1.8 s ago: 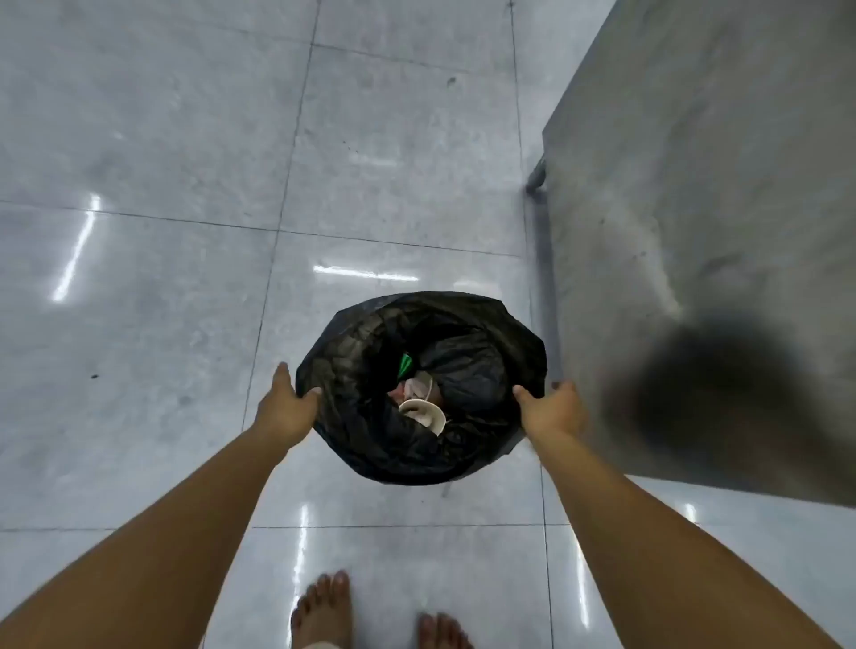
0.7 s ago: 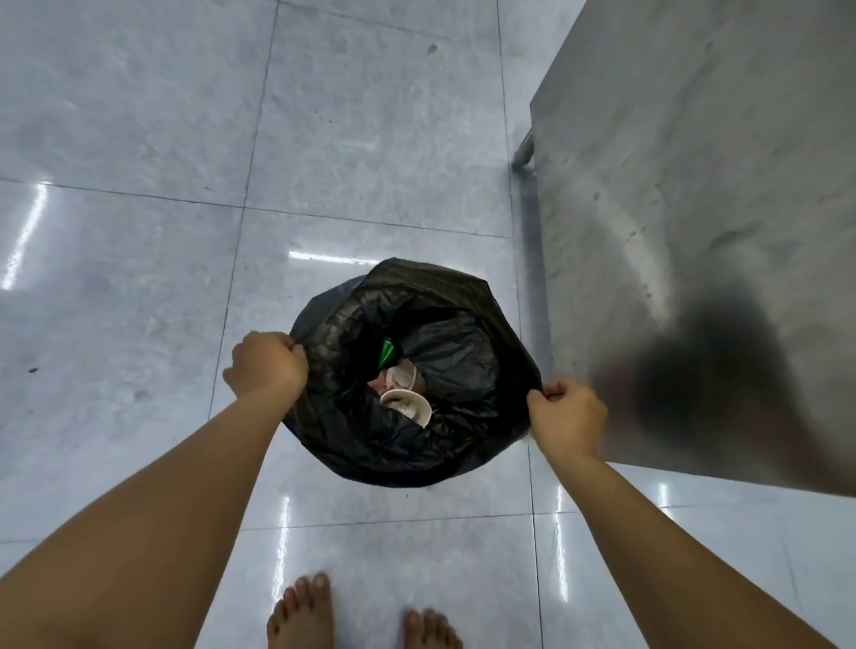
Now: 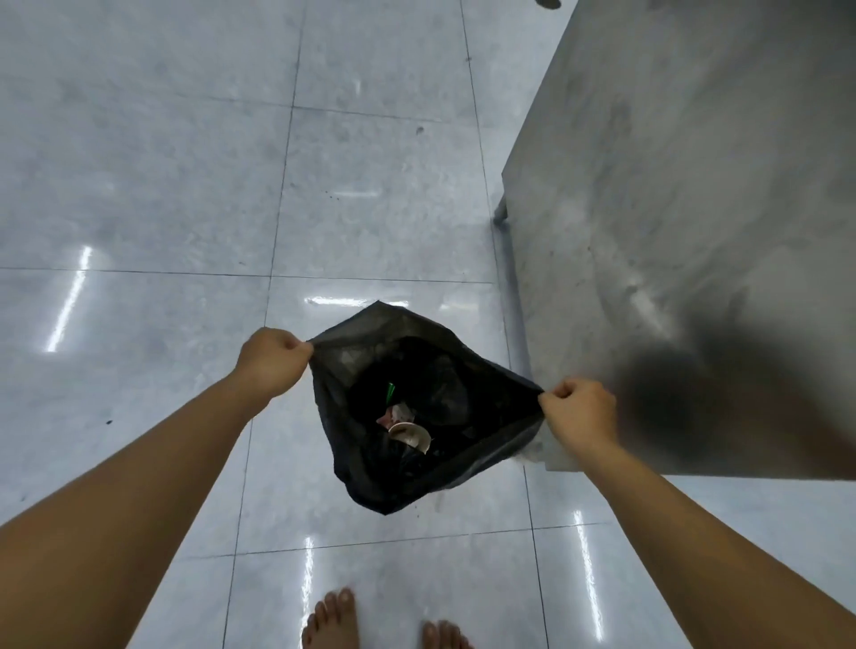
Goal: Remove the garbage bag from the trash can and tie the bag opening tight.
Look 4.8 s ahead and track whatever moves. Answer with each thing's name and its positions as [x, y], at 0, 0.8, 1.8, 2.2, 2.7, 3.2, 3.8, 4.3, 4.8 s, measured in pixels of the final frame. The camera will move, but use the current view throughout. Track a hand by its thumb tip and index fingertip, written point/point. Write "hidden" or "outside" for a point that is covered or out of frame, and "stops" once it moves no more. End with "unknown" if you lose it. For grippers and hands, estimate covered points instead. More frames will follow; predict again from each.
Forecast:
black garbage bag: [417, 404] [402, 394] [452, 389] [445, 381] [444, 368] [395, 396] [405, 402] [398, 434] [400, 420]
left hand: [304, 342]/[303, 361] [356, 435]/[351, 463] [356, 397]/[361, 409] [320, 404]/[286, 299] [341, 347]/[360, 295] [375, 371]/[393, 344] [380, 367]/[394, 366] [393, 396]/[414, 398] [321, 383]/[324, 307]
right hand: [546, 395]/[547, 408] [453, 342]/[486, 285] [494, 286]/[488, 285] [543, 483]/[578, 353] [529, 388]/[541, 392] [421, 393]/[406, 373] [461, 401]/[474, 345] [387, 418]/[431, 314] [415, 389]/[417, 370]

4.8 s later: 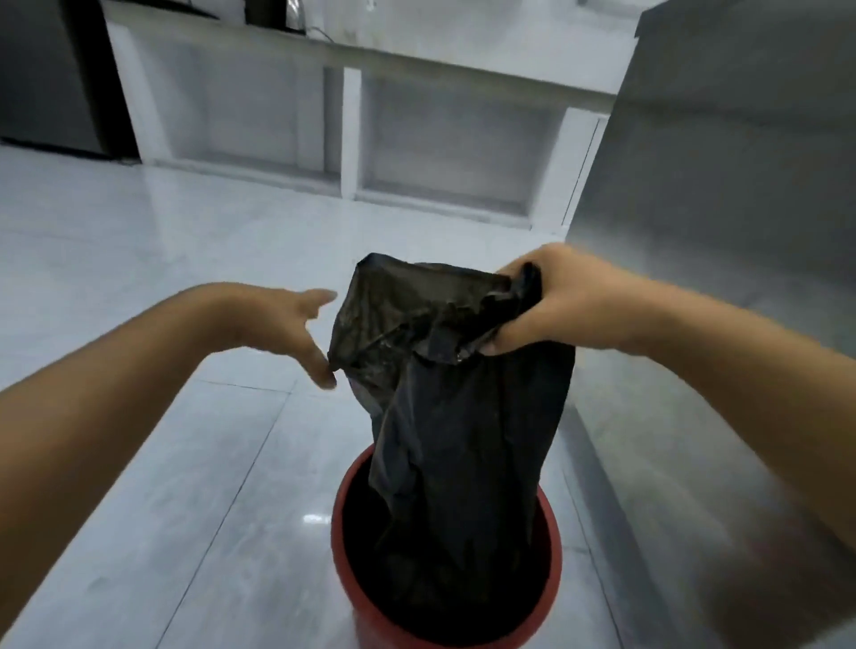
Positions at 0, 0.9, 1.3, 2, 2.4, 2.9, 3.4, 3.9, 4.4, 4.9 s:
black garbage bag: [455, 422] [448, 450] [459, 451] [461, 467] [470, 475] [479, 456] [504, 462] [500, 463] [511, 472] [501, 454]
whitish plastic tie strip: hidden hidden hidden hidden hidden hidden [376, 484] [342, 480] [401, 624] [495, 579]
left hand: [338, 385]/[363, 304] [462, 350]/[454, 327] [478, 349]/[470, 335] [477, 367]/[477, 354] [495, 371]/[481, 367] [515, 354]/[491, 308] [510, 383]/[475, 430] [379, 471]/[390, 471] [506, 503]/[450, 530] [516, 523]/[495, 486]
right hand: [482, 352]/[485, 329] [611, 585]/[612, 579] outside [513, 333]/[518, 329] [536, 379]/[539, 386] [506, 348]/[484, 352] [567, 400]/[575, 398] [592, 450]/[581, 447] [565, 540]/[545, 529] [511, 488]/[503, 483]

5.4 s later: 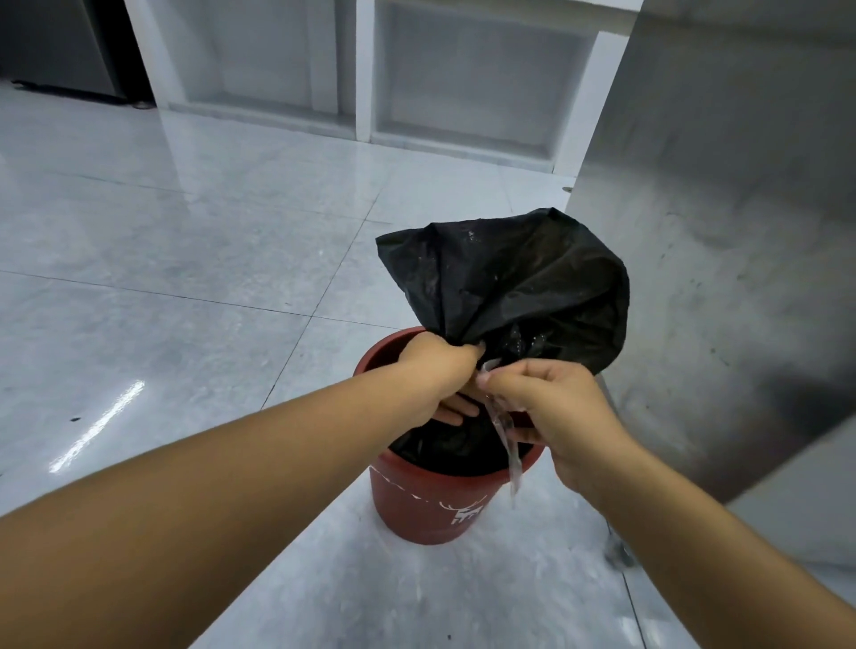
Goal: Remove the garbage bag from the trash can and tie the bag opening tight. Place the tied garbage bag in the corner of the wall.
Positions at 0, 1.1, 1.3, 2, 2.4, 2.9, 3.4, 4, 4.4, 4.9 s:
black garbage bag: [495, 321] [481, 319] [483, 321] [476, 338] [469, 348] [469, 348] [467, 332] hidden hidden hidden
whitish plastic tie strip: [502, 422] [474, 386] [476, 393] [486, 376] [475, 401] [461, 389] [452, 365] hidden hidden hidden
left hand: [486, 342]/[483, 380] [480, 379]/[474, 380] [477, 387]/[464, 393] [471, 363]/[480, 378] [442, 384]/[448, 388] [460, 381]/[457, 377] [461, 361]/[455, 349] outside unknown
right hand: [477, 380]/[479, 390] [472, 364]/[488, 354] [469, 374]/[462, 374] [479, 385]/[489, 353] [518, 407]/[516, 407] [467, 379]/[479, 379] [467, 357]/[478, 332] outside unknown

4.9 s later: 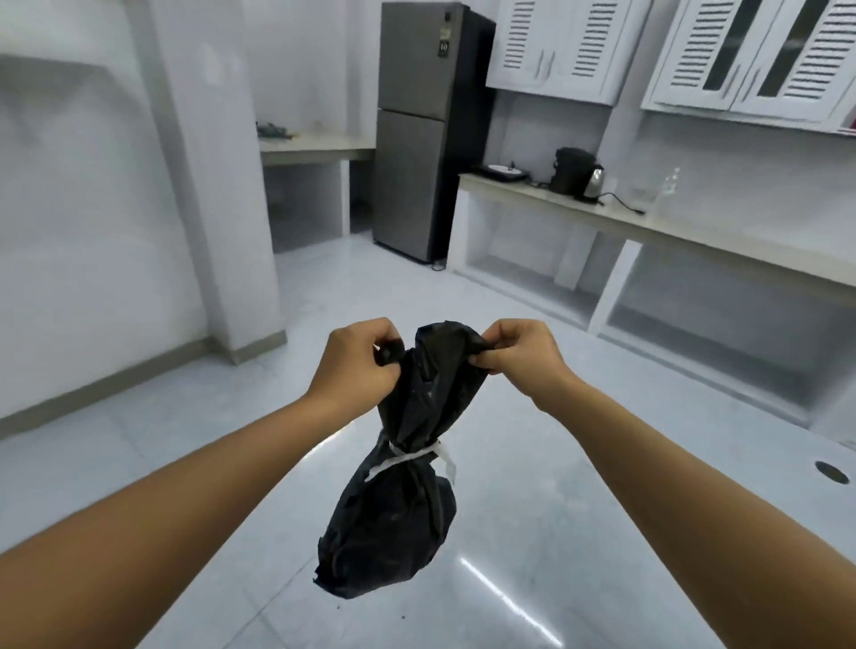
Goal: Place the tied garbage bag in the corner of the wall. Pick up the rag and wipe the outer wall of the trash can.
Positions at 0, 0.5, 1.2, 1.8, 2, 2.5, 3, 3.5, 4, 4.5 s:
black garbage bag: [404, 462] [237, 333] [134, 254] [172, 251] [183, 262] [190, 296] [188, 277] [185, 232] hidden hidden
whitish plastic tie strip: [409, 455] [233, 309] [125, 233] [165, 239] [179, 252] [189, 290] [187, 266] [185, 237] hidden hidden
left hand: [392, 366]/[402, 360] [221, 289]/[243, 273] [133, 220]/[144, 217] [153, 236]/[160, 237] [166, 256]/[173, 255] [185, 294]/[189, 295] [195, 293]/[189, 279] [238, 250]/[249, 236] [317, 277]/[322, 277] [429, 381]/[422, 384]
right hand: [472, 363]/[478, 355] [252, 279]/[246, 273] [158, 216]/[149, 209] [177, 229]/[174, 226] [217, 265]/[215, 263] [212, 303]/[211, 301] [207, 297]/[207, 297] [255, 261]/[274, 260] [308, 301]/[329, 300] [393, 504]/[421, 508]

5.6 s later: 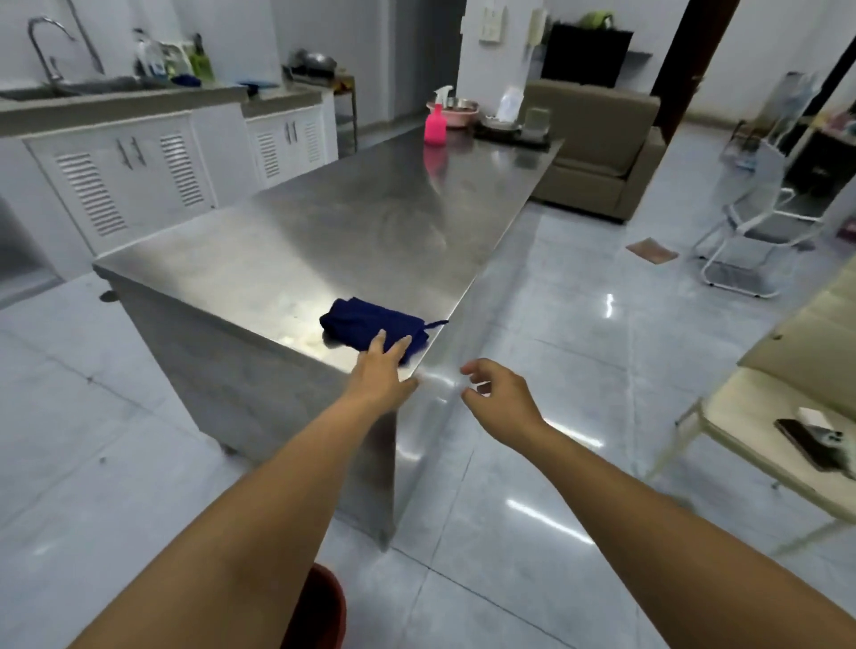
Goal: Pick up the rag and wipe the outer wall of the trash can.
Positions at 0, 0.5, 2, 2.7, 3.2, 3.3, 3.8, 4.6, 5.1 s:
red trash can: [316, 612] [316, 612] [316, 612] [316, 612] [289, 634] [285, 635] [258, 639] outside outside
dark blue rag: [374, 328] [376, 318] [348, 517] [402, 573] [379, 565] [376, 568] [327, 589] [290, 620] [302, 626]
left hand: [419, 376]/[405, 334] [408, 336]/[402, 330] [295, 548]/[306, 536] [361, 636]/[365, 596] [310, 626]/[332, 589] [298, 639]/[320, 595] [255, 643]/[258, 592] outside/[246, 638] outside/[244, 635]
right hand: [465, 386]/[460, 370] [488, 363]/[481, 353] [343, 485]/[323, 510] [394, 539]/[393, 561] [371, 537]/[373, 556] [365, 542]/[369, 560] [322, 568]/[312, 577] [284, 604]/[276, 594] [294, 613]/[288, 603]

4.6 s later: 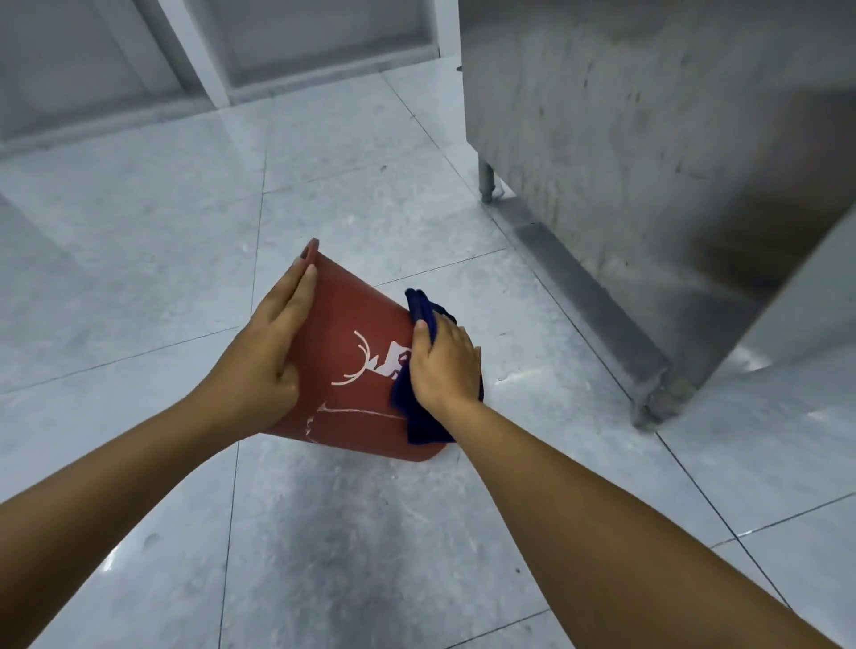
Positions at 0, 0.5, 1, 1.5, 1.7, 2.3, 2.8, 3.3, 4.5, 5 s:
red trash can: [350, 368] [341, 399] [318, 422] [316, 436] [324, 433] [326, 450] [311, 541] [301, 506] [346, 429] [327, 483]
dark blue rag: [423, 368] [431, 385] [372, 374] [436, 391] [440, 423] [460, 426] [328, 402] [422, 416] [424, 348] [426, 399]
left hand: [271, 364]/[318, 261] [333, 326]/[315, 249] [235, 407]/[275, 305] [204, 446]/[278, 348] [218, 438]/[259, 365] [240, 363]/[254, 282] [252, 457]/[283, 409] [226, 477]/[221, 369] [322, 356]/[306, 295] [292, 445]/[281, 403]
right hand: [421, 319]/[425, 312] [424, 335]/[430, 329] [344, 281]/[319, 292] [335, 363]/[357, 328] [390, 358]/[399, 339] [460, 308]/[446, 336] [245, 356]/[234, 359] [348, 427]/[355, 374] [418, 261]/[386, 296] [320, 391]/[334, 331]

